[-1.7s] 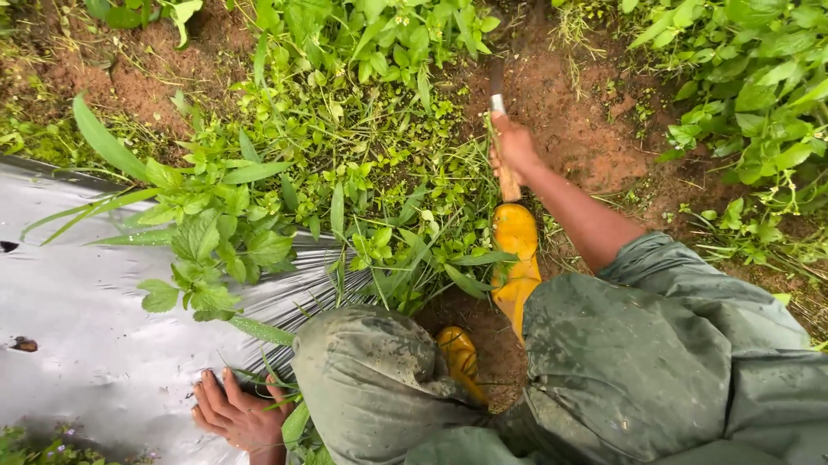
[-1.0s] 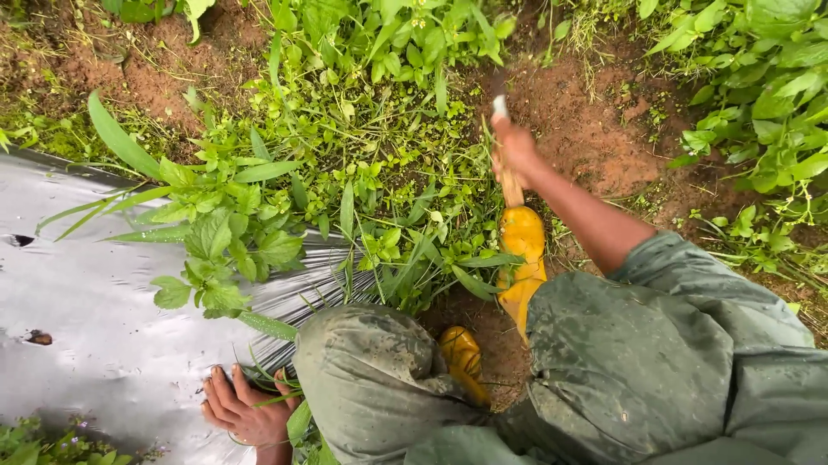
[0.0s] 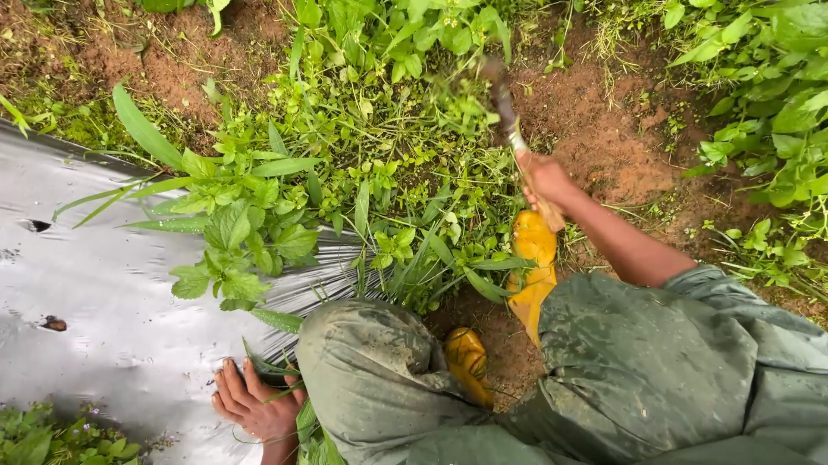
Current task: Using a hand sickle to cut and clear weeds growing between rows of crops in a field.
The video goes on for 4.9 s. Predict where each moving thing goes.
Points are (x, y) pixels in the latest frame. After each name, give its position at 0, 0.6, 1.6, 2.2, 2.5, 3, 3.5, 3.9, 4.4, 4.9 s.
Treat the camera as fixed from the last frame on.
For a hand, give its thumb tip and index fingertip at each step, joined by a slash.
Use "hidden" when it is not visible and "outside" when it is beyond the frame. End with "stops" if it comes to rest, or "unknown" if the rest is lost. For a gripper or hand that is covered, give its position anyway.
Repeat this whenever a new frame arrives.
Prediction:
hand sickle with wooden handle: (516, 139) (536, 83) (485, 128) (497, 91) (482, 172) (527, 135) (527, 121) (563, 135) (516, 175) (542, 188)
right hand: (524, 155)/(520, 177) (537, 94)/(520, 113) (492, 142)/(488, 158) (498, 104)/(491, 124) (492, 184)/(492, 192) (534, 150)/(533, 168) (531, 134)/(528, 153) (565, 149)/(570, 171) (524, 182)/(537, 200) (549, 198)/(570, 216)

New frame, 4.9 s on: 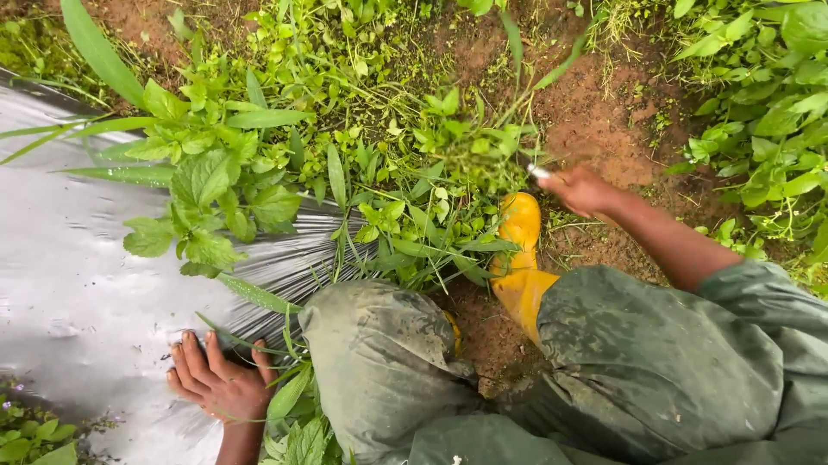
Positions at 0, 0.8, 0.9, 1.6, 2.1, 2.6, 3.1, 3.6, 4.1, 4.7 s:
hand sickle with wooden handle: (537, 172) (587, 225) (600, 227) (595, 216) (768, 148) (503, 58) (449, 78) (406, 47) (408, 84) (377, 54)
left hand: (255, 346)/(209, 335) (261, 345)/(206, 336) (260, 346)/(206, 336) (258, 348)/(208, 335) (245, 359)/(198, 343) (218, 345)/(170, 338) (223, 335)/(167, 331) (229, 330)/(162, 332) (225, 326)/(156, 328) (222, 319)/(154, 327)
right hand: (543, 183)/(562, 203) (586, 238)/(598, 241) (597, 239)/(612, 238) (601, 228)/(607, 247) (755, 171)/(793, 166) (511, 75)/(514, 86) (457, 88)/(466, 109) (409, 57)/(423, 80) (413, 97)/(425, 117) (387, 67)/(400, 87)

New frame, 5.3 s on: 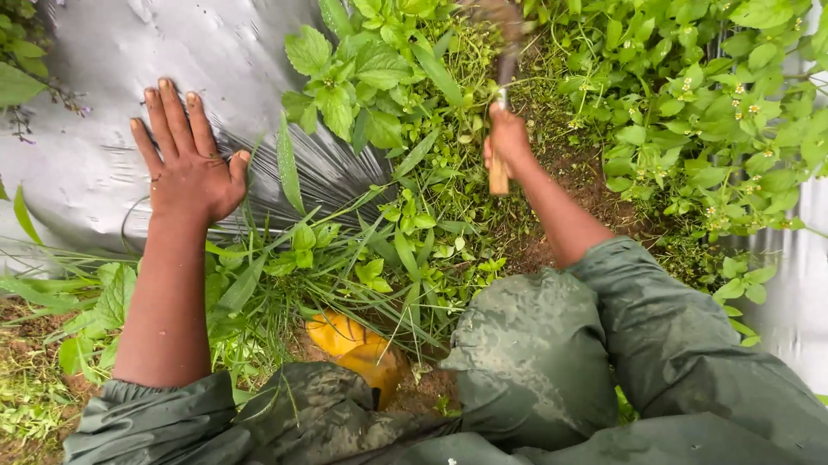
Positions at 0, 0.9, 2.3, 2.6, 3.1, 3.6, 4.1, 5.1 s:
hand sickle with wooden handle: (501, 98) (472, 84) (513, 157) (506, 168) (512, 175) (511, 141) (507, 124) (492, 183)
right hand: (497, 107)/(487, 125) (475, 93)/(474, 116) (515, 167)/(514, 188) (502, 179)/(501, 199) (513, 186)/(509, 208) (513, 149)/(504, 169) (503, 143)/(492, 160) (493, 195)/(494, 213)

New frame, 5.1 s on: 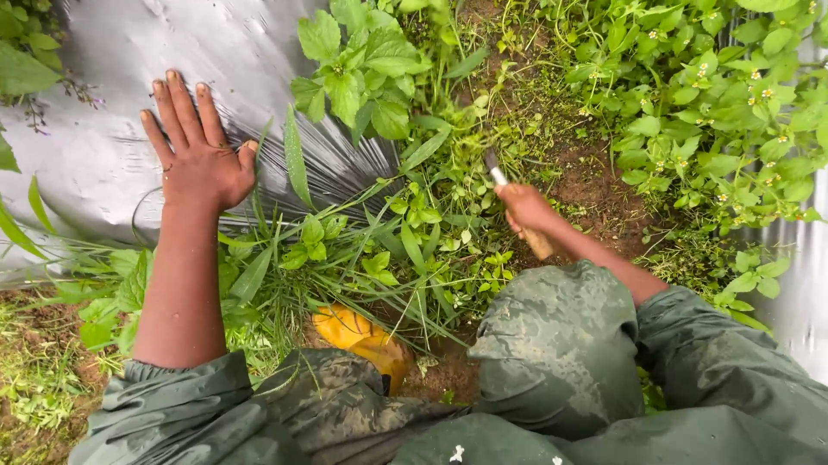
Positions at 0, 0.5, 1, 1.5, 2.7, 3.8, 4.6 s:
hand sickle with wooden handle: (498, 177) (498, 163) (491, 173) (502, 158) (513, 163) (518, 216) (477, 160)
tall broad-leaved weed: (357, 70) (357, 70) (357, 70) (357, 70) (357, 70) (357, 70) (386, 107)
right hand: (499, 190)/(501, 208) (500, 175)/(502, 193) (495, 185)/(494, 202) (502, 174)/(495, 187) (509, 174)/(505, 191) (519, 228)/(524, 246) (479, 171)/(473, 180)

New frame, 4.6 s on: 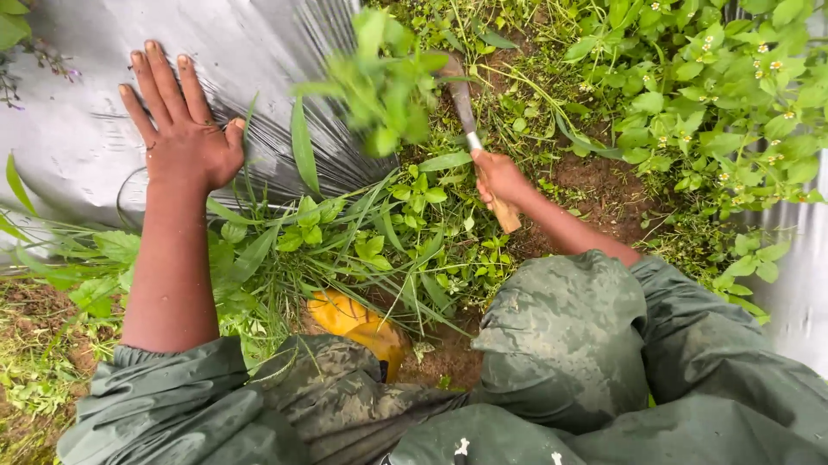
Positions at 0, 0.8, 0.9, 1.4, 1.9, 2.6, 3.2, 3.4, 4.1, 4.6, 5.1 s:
hand sickle with wooden handle: (474, 142) (482, 161) (504, 168) (581, 170) (571, 151) (561, 215) (544, 187) (558, 144) (545, 151) (570, 164) (581, 161)
tall broad-leaved weed: (379, 85) (438, 159) (455, 186) (468, 180) (468, 180) (485, 226) (475, 223) (474, 212) stops
right hand: (475, 153)/(470, 163) (483, 174)/(484, 194) (506, 180)/(507, 201) (577, 186)/(569, 203) (567, 161)/(563, 184) (561, 226)/(562, 229) (541, 196)/(537, 225) (547, 170)/(538, 163) (545, 179)/(534, 190) (561, 180)/(551, 182) (569, 185)/(562, 175)

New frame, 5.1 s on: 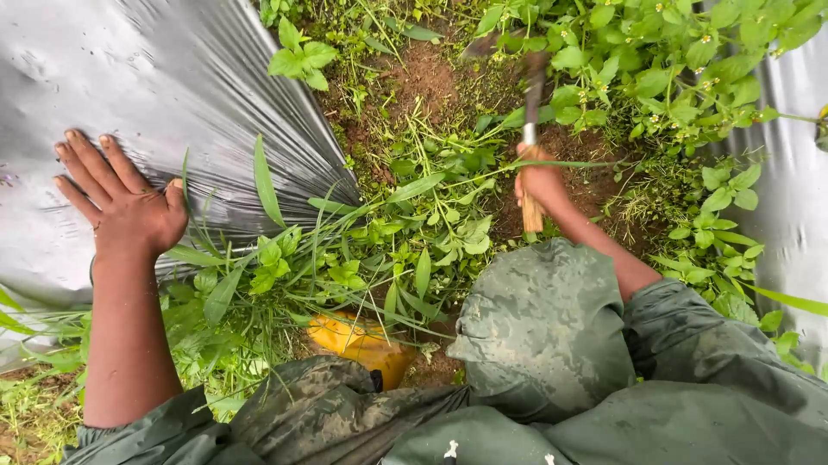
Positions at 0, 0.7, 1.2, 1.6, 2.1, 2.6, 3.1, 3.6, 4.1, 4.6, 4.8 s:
hand sickle with wooden handle: (529, 133) (574, 208) (609, 230) (616, 209) (597, 206) (579, 178) (565, 161) (544, 141) (540, 139) (531, 139) (569, 154)
right hand: (523, 160)/(515, 151) (569, 221)/(570, 240) (601, 240)/(588, 250) (602, 213)/(587, 215) (584, 206)/(564, 212) (557, 187)/(557, 173) (550, 165)/(536, 166) (532, 147)/(518, 144) (524, 148)/(513, 149) (521, 150)/(508, 158) (553, 161)/(542, 162)

